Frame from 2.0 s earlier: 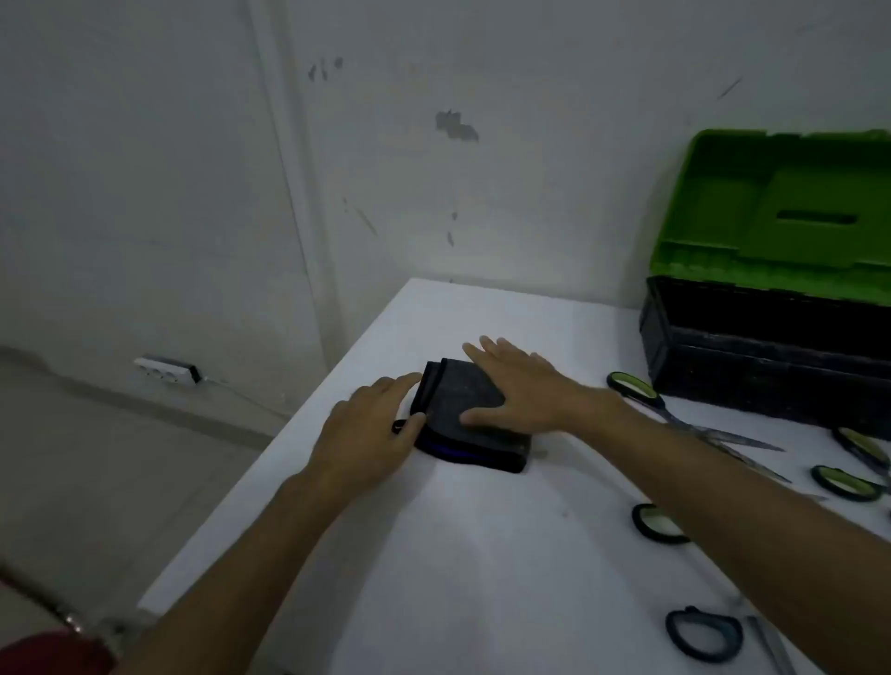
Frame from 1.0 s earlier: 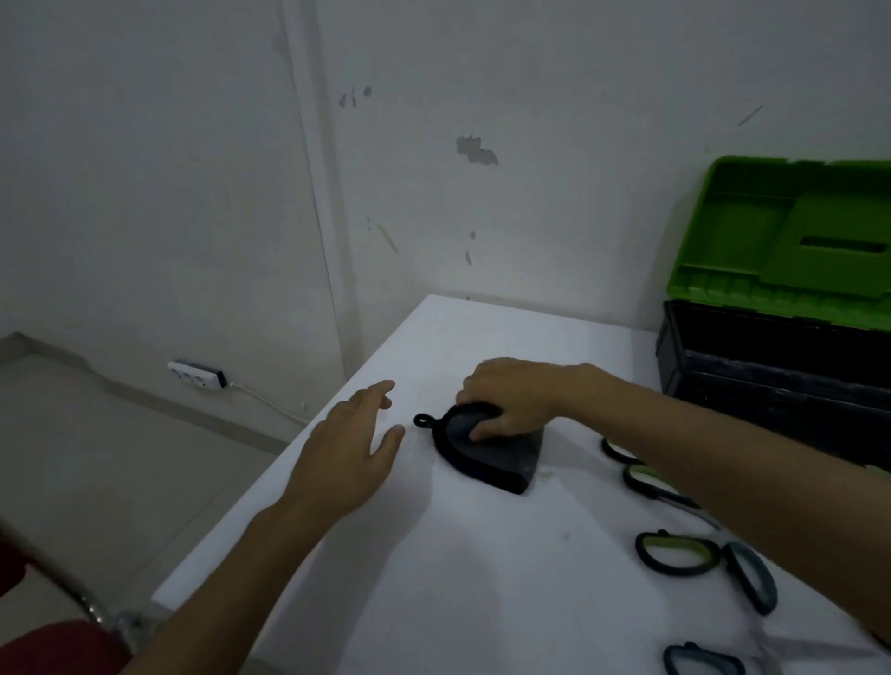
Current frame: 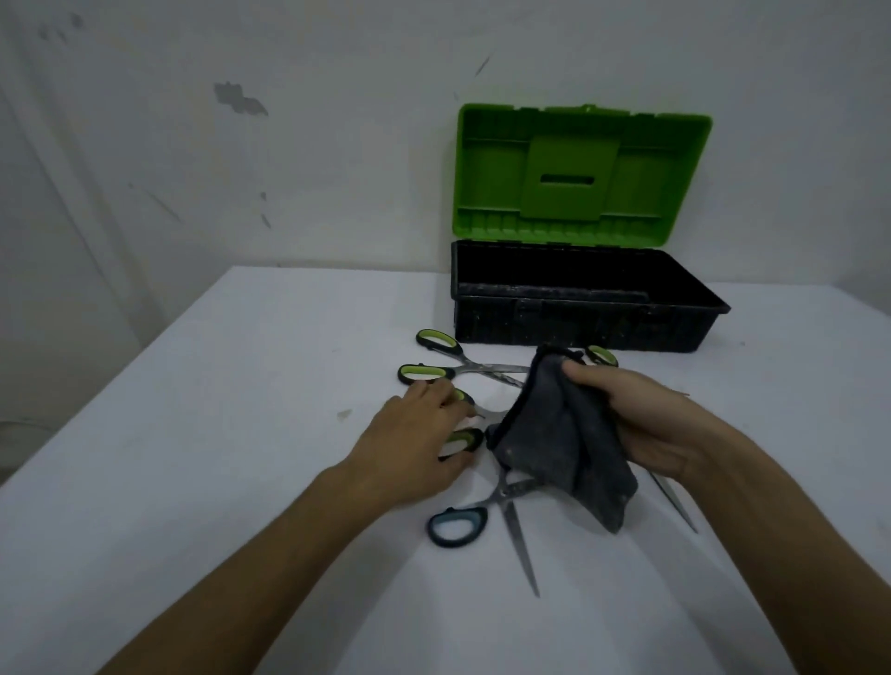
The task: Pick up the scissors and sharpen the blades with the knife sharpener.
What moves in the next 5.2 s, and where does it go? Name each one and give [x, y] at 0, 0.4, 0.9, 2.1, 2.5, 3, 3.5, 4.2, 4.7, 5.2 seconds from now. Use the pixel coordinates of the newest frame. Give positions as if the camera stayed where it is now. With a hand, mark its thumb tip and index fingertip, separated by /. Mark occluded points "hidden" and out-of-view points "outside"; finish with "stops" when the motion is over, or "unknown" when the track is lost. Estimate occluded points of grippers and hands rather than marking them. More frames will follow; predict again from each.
dark gray cloth: [564, 431] [607, 430] [664, 424] [509, 238] [517, 234] [557, 214] [543, 186] [492, 362] [494, 371] [470, 388]
blue-gray handled scissors: [503, 491] [503, 491] [491, 514] [474, 264] [458, 271] [466, 253] [475, 226] [446, 397] [444, 401] [439, 405]
left hand: [474, 447]/[478, 406] [476, 452]/[517, 450] [490, 477]/[513, 468] [471, 251]/[473, 279] [459, 262]/[458, 290] [467, 251]/[468, 281] [476, 224]/[479, 254] [448, 397]/[444, 428] [443, 401]/[448, 423] [436, 404]/[442, 424]
right hand: [556, 367]/[539, 384] [618, 380]/[590, 364] [652, 347]/[628, 355] [506, 269]/[486, 210] [523, 251]/[508, 203] [561, 232]/[549, 177] [549, 212]/[523, 153] [508, 388]/[476, 340] [510, 392]/[474, 355] [492, 404]/[451, 367]

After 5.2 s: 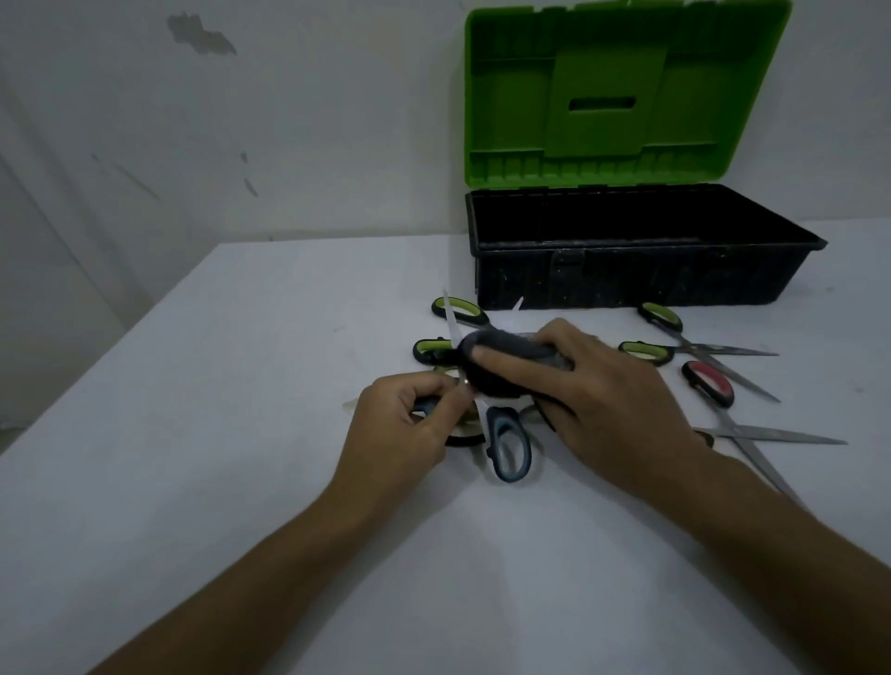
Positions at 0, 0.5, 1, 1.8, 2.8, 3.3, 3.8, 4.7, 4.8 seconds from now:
dark gray cloth: [507, 362] [510, 347] [518, 349] [557, 312] [503, 364] [502, 364] [552, 316] [601, 299] [552, 313]
blue-gray handled scissors: [468, 385] [472, 384] [474, 382] [478, 379] [476, 409] [478, 411] [471, 386] [432, 339] [432, 343]
left hand: [465, 385]/[474, 410] [469, 382]/[473, 408] [472, 384]/[479, 407] [476, 381]/[477, 399] [466, 391]/[470, 398] [476, 397]/[474, 408] [464, 384]/[461, 399] [420, 346]/[429, 346] [416, 355]/[422, 344]
right hand: [535, 380]/[482, 336] [524, 373]/[494, 316] [533, 379]/[494, 323] [562, 343]/[532, 295] [520, 400]/[478, 354] [524, 396]/[476, 350] [554, 352]/[529, 299] [595, 326]/[590, 258] [554, 348]/[535, 283]

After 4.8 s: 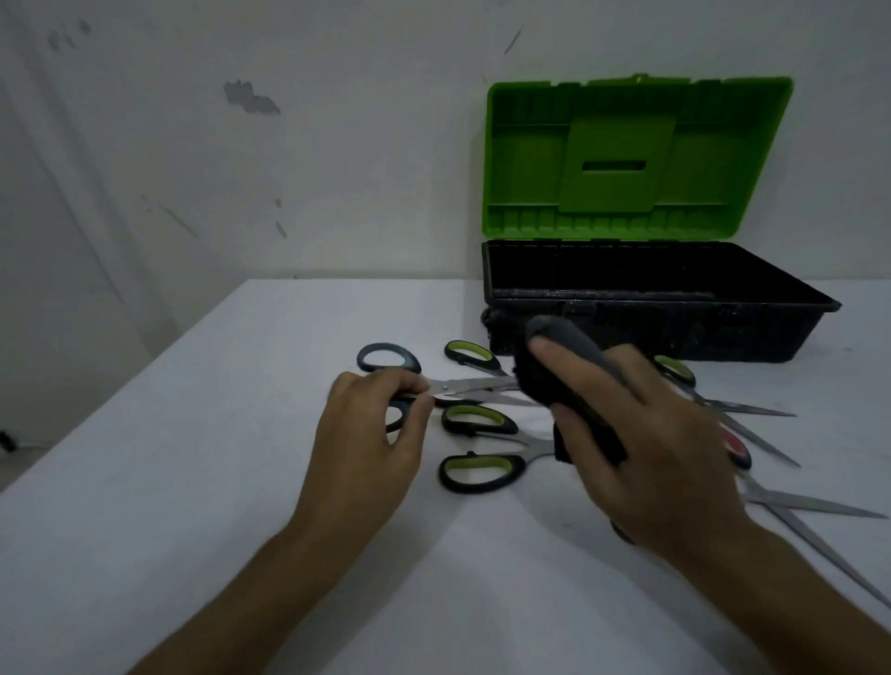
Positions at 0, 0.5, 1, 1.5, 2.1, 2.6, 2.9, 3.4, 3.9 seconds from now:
dark gray cloth: [560, 365] [530, 380] [505, 391] [550, 364] [584, 354] [588, 359] [490, 403] [492, 398] [508, 398]
blue-gray handled scissors: [441, 387] [450, 374] [461, 394] [465, 392] [467, 390] [466, 391] [454, 384] [448, 381] [434, 372]
left hand: [425, 398]/[432, 388] [437, 391]/[442, 372] [443, 403]/[459, 379] [447, 411]/[462, 394] [446, 425]/[454, 388] [445, 426]/[449, 381] [442, 413]/[439, 372] [435, 412]/[431, 369] [419, 404]/[416, 363]
right hand: [561, 399]/[543, 334] [535, 417]/[518, 356] [515, 438]/[490, 368] [553, 403]/[535, 342] [580, 380]/[562, 328] [585, 385]/[567, 333] [501, 448]/[470, 388] [503, 443]/[474, 385] [519, 432]/[491, 382]

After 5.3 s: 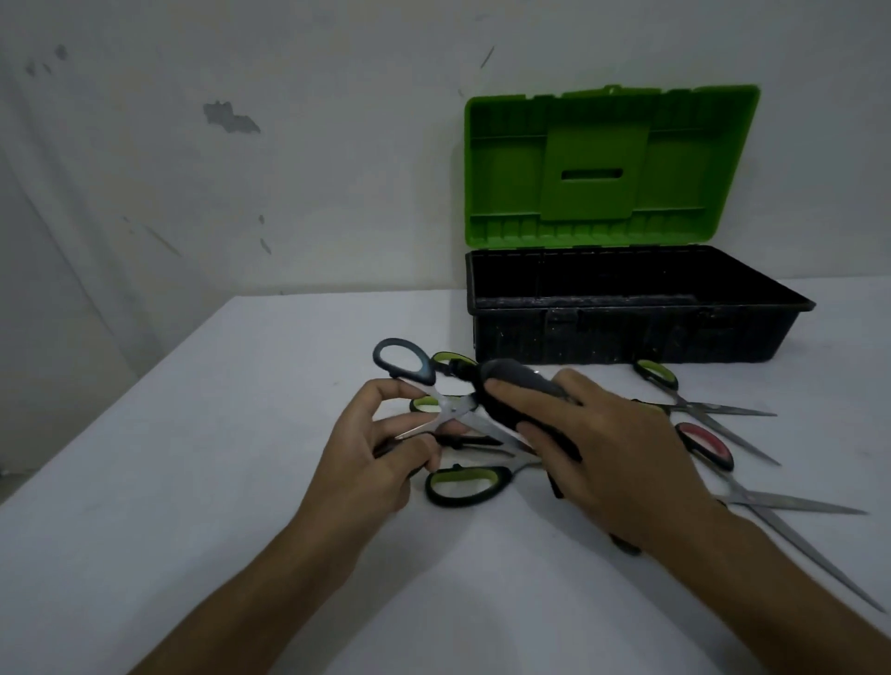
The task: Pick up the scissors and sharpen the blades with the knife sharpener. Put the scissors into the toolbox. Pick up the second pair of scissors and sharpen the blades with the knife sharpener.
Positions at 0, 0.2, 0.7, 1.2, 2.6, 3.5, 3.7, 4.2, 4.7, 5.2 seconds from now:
dark gray cloth: [521, 392] [570, 363] [579, 364] [535, 389] [501, 409] [673, 253] [660, 252] [664, 285] [564, 397] [570, 402]
blue-gray handled scissors: [451, 408] [442, 401] [452, 399] [437, 405] [457, 444] [550, 275] [544, 301] hidden hidden hidden
left hand: [427, 438]/[430, 403] [419, 429]/[419, 397] [461, 452]/[417, 378] [422, 415]/[447, 391] [487, 481]/[448, 401] [566, 261]/[557, 275] [551, 293]/[545, 299] [549, 281]/[519, 296] [488, 461]/[504, 436] [499, 469]/[503, 450]
right hand: [525, 423]/[495, 376] [568, 386]/[548, 338] [567, 388]/[553, 334] [536, 414]/[516, 346] [508, 436]/[474, 383] [655, 248]/[636, 221] [645, 251]/[626, 224] [648, 285]/[625, 250] [567, 416]/[545, 364] [569, 415]/[552, 363]

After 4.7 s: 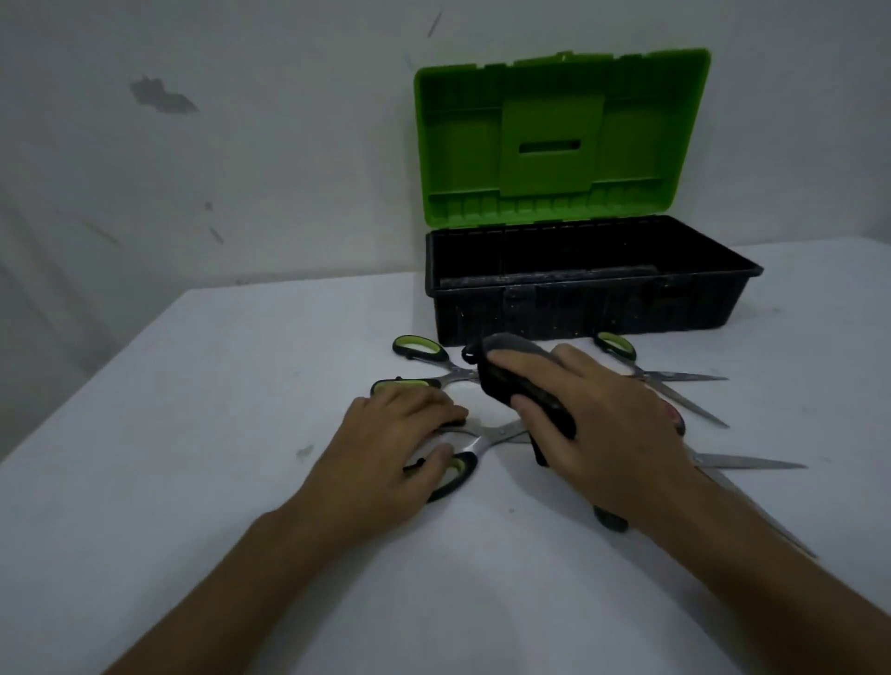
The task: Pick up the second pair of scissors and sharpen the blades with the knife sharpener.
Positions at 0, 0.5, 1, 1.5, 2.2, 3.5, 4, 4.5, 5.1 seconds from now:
dark gray cloth: [518, 376] [524, 380] [517, 382] [525, 367] [535, 349] [515, 375] [507, 381] [512, 377] [495, 379]
large green-and-black handled scissors: [487, 436] [478, 447] [446, 419] [449, 405] [461, 413] [455, 412] [452, 409] [453, 414] [456, 418]
left hand: [446, 443]/[465, 417] [460, 451]/[465, 431] [433, 427]/[434, 425] [450, 415]/[445, 441] [463, 420]/[452, 452] [460, 419]/[446, 462] [440, 395]/[441, 464] [404, 368]/[455, 451] [386, 361]/[434, 395]
right hand: [520, 394]/[498, 344] [523, 393]/[506, 342] [518, 396]/[498, 340] [528, 388]/[511, 336] [536, 368]/[520, 316] [516, 404]/[494, 351] [514, 406]/[485, 354] [513, 399]/[486, 351] [523, 411]/[474, 368]

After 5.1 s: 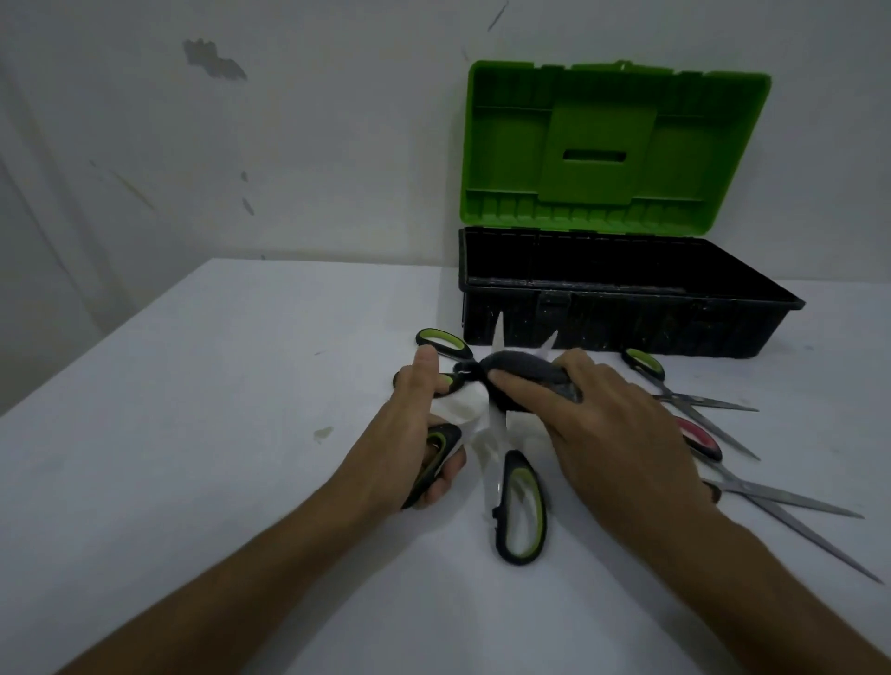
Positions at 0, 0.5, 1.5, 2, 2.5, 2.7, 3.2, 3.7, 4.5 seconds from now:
dark gray cloth: [526, 381] [577, 360] [552, 369] [514, 398] [615, 326] [508, 410] [560, 365] [648, 313] [574, 360]
large green-and-black handled scissors: [497, 415] [496, 413] [484, 388] [496, 409] [484, 412] [480, 426] [495, 421] [499, 437] [543, 470]
left hand: [427, 348]/[463, 390] [508, 450]/[457, 388] [499, 431]/[442, 373] [508, 448]/[449, 378] [499, 450]/[463, 424] [499, 450]/[458, 460] [507, 459]/[448, 463] [509, 478]/[477, 484] [536, 527]/[497, 535]
right hand: [550, 418]/[507, 367] [579, 388]/[559, 331] [557, 395]/[527, 345] [537, 431]/[490, 374] [617, 356]/[598, 293] [522, 435]/[478, 382] [562, 393]/[531, 331] [657, 333]/[630, 282] [581, 377]/[549, 332]

